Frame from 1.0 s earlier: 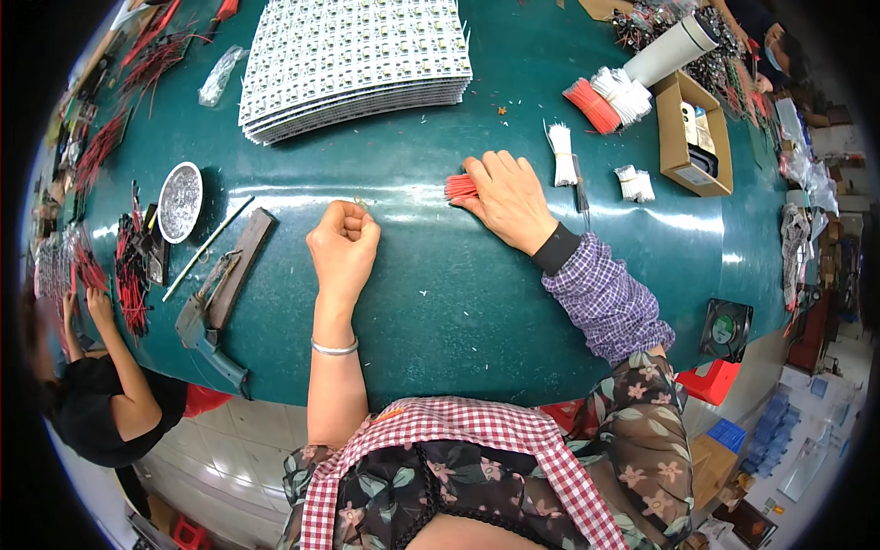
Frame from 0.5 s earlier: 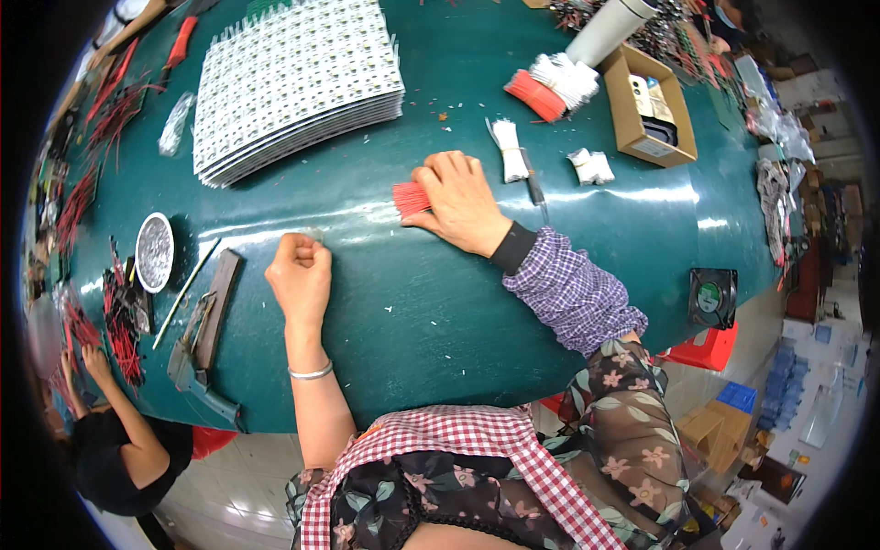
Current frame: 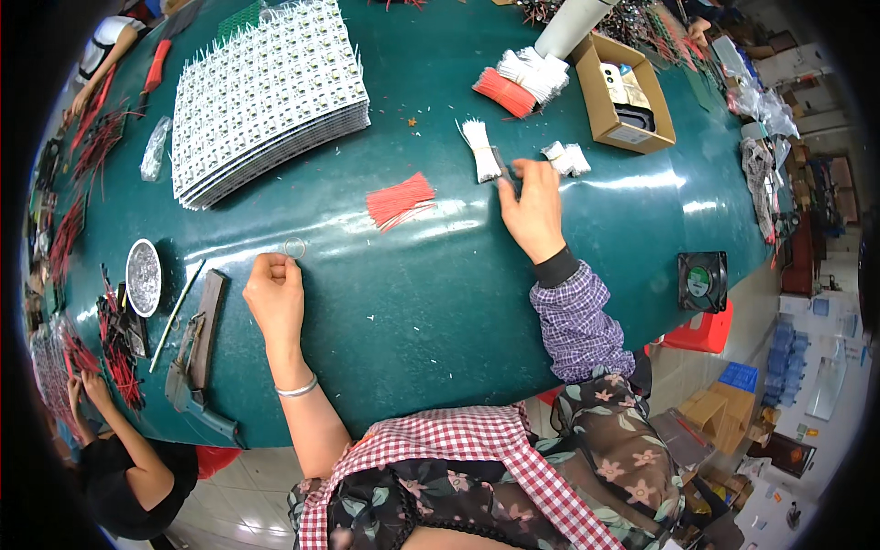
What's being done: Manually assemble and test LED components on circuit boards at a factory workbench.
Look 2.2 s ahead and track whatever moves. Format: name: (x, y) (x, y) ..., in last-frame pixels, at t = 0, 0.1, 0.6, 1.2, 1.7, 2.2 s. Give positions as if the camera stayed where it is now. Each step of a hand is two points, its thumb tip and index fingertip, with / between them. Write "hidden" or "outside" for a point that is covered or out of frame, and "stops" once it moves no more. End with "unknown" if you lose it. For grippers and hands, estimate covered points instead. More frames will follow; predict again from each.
bundle of short black wires: (505, 172) (511, 178) (527, 219) (474, 252) (439, 287) (455, 280)
small twisted tan rubber band: (503, 168) (505, 169) (528, 205) (472, 236) (419, 266) (298, 197)
left hand: (286, 262)/(285, 262) (283, 257)/(280, 258) (315, 256)/(314, 251) (463, 260)/(465, 256) (410, 261)/(404, 262) (358, 291)/(345, 271)
right hand: (510, 182)/(517, 165) (511, 186)/(517, 172) (530, 220)/(510, 206) (476, 250)/(466, 270) (444, 290)/(441, 313) (463, 255)/(452, 269)

